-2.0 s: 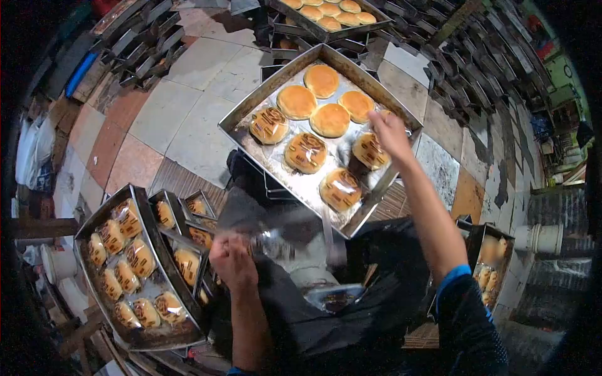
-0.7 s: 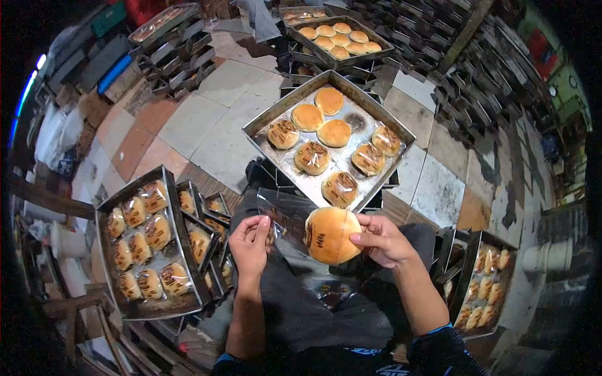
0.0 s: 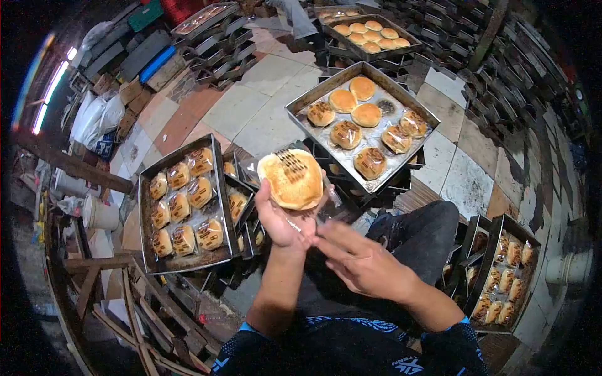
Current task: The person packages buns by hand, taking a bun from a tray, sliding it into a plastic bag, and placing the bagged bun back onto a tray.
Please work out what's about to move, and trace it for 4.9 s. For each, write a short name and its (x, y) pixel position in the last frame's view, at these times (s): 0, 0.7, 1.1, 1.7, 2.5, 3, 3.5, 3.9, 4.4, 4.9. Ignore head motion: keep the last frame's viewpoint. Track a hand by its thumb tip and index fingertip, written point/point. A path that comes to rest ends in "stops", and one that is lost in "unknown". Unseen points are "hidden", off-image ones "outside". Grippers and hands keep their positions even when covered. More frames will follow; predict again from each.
round golden bun: (292, 179) (293, 190) (333, 232) (304, 210) (290, 221) (387, 101) stops
clear printed plastic bag: (293, 182) (293, 196) (332, 234) (307, 217) (289, 222) (387, 101) stops
clear printed plastic bag: hidden hidden hidden hidden hidden hidden (358, 251) (371, 234) (350, 206) (311, 157)
left hand: (265, 183)/(298, 161) (269, 176)/(297, 165) (299, 212)/(306, 198) (278, 204)/(276, 205) (262, 199)/(267, 208) (336, 208)/(329, 205) (349, 243)/(345, 243) (354, 230)/(352, 218) (347, 203)/(345, 189) (280, 165)/(283, 165)
right hand: (334, 268)/(318, 248) (336, 284)/(338, 279) (340, 207)/(342, 203) (315, 199)/(316, 194) (299, 220)/(294, 195) (411, 105)/(415, 102) (363, 244)/(366, 239) (407, 211)/(406, 210) (364, 209)/(356, 185) (356, 134)/(355, 138)

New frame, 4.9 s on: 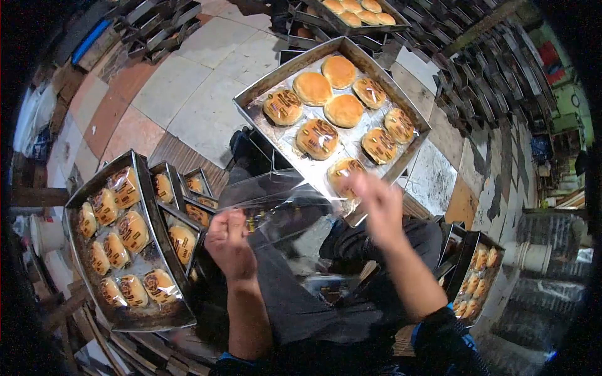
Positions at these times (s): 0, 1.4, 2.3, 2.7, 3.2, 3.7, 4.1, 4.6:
round golden bun: (343, 110) (342, 284) (272, 240) (328, 296) (257, 264) (264, 262) (259, 284) (351, 114)
clear printed plastic bag: (284, 205) (306, 251) (262, 224) (317, 282) (258, 264) (264, 260) (256, 280) (351, 114)
left hand: (236, 213)/(240, 212) (295, 305)/(289, 261) (258, 284)/(299, 247) (296, 314)/(305, 284) (238, 303)/(236, 298) (231, 298)/(235, 301) (227, 293)/(230, 295) (355, 270)/(333, 240)
right hand: (358, 175)/(350, 173) (365, 330)/(366, 299) outside (362, 324)/(371, 321) (303, 277)/(305, 276) (302, 261)/(307, 275) (282, 309)/(276, 280) (389, 129)/(391, 124)

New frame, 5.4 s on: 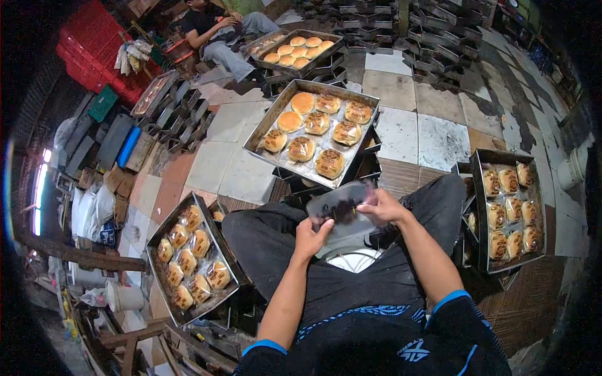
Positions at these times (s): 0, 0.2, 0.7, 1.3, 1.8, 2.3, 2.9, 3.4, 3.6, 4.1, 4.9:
round golden bun: (302, 102) (302, 102) (302, 102) (302, 102) (303, 107) (322, 96) (268, 194) (262, 210) (264, 203) (281, 196) (307, 228)
clear printed plastic bag: (340, 211) (359, 236) (352, 238) (298, 206) (293, 221) (290, 213) (257, 190) (262, 212) (277, 208) (287, 205) (312, 230)
left hand: (330, 222)/(324, 219) (344, 241)/(337, 222) (342, 235)/(337, 237) (256, 204)/(257, 203) (243, 195)/(249, 199) (240, 196)/(246, 195) (233, 203)/(245, 179) (193, 240)/(202, 185) (227, 215)/(232, 176) (241, 196)/(258, 180) (264, 220)/(275, 210)
right hand: (359, 210)/(359, 205) (366, 236)/(363, 228) (348, 231)/(346, 227) (320, 178)/(324, 175) (293, 98)/(301, 96) (317, 82)/(315, 89) (290, 222)/(265, 204) (286, 230)/(262, 225) (281, 233)/(258, 224) (282, 249)/(281, 243) (289, 203)/(288, 195)

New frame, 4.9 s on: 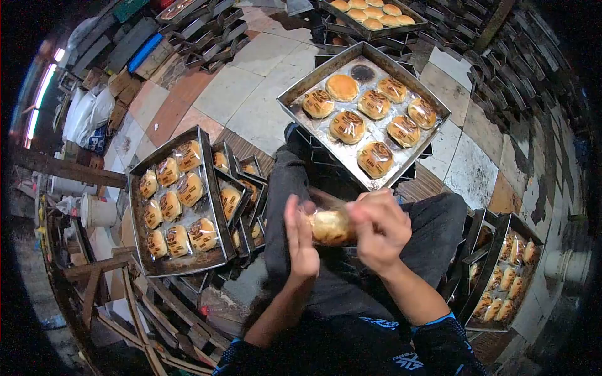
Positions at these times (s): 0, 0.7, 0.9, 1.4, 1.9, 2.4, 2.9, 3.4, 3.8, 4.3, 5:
round golden bun: (330, 227) (298, 200) (298, 189) (288, 218) (367, 67) stops
round golden bun: (341, 87) (341, 87) (341, 87) (341, 87) (341, 87) (341, 87) (341, 87) (341, 89) (360, 128) (353, 210) (295, 255)
clear printed plastic bag: (329, 223) (303, 206) (301, 191) (289, 218) (367, 67) stops
clear printed plastic bag: hidden hidden hidden hidden hidden (363, 248) (318, 170) (292, 181) (296, 163) (316, 207) (279, 238)
left hand: (290, 215)/(305, 200) (272, 201)/(270, 198) (251, 189)/(253, 192) (254, 205)/(256, 210) (329, 210)/(323, 207) (361, 243)/(354, 237) (284, 171)/(287, 171) (253, 170)/(264, 170) (265, 162)/(272, 165) (274, 191)/(276, 184) (241, 288)/(275, 187)
right hand: (341, 221)/(346, 211) (303, 184)/(308, 181) (312, 156)/(317, 169) (297, 215)/(292, 189) (381, 68)/(382, 73) (369, 246)/(370, 240) (366, 148)/(361, 149) (329, 87)/(335, 81) (376, 122)/(368, 115) (380, 232)/(366, 198) (341, 293)/(314, 282)

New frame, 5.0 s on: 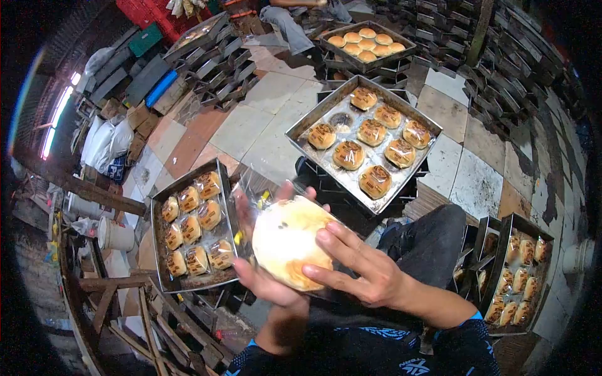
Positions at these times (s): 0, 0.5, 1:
round golden bun: (293, 243) (310, 205) (306, 208)
clear printed plastic bag: (280, 226) (310, 210) (305, 210)
left hand: (250, 258)/(278, 192) (280, 208)/(302, 188) (278, 199)/(305, 188)
right hand: (333, 277)/(307, 261) (324, 273)/(318, 265) (328, 309)/(328, 302)

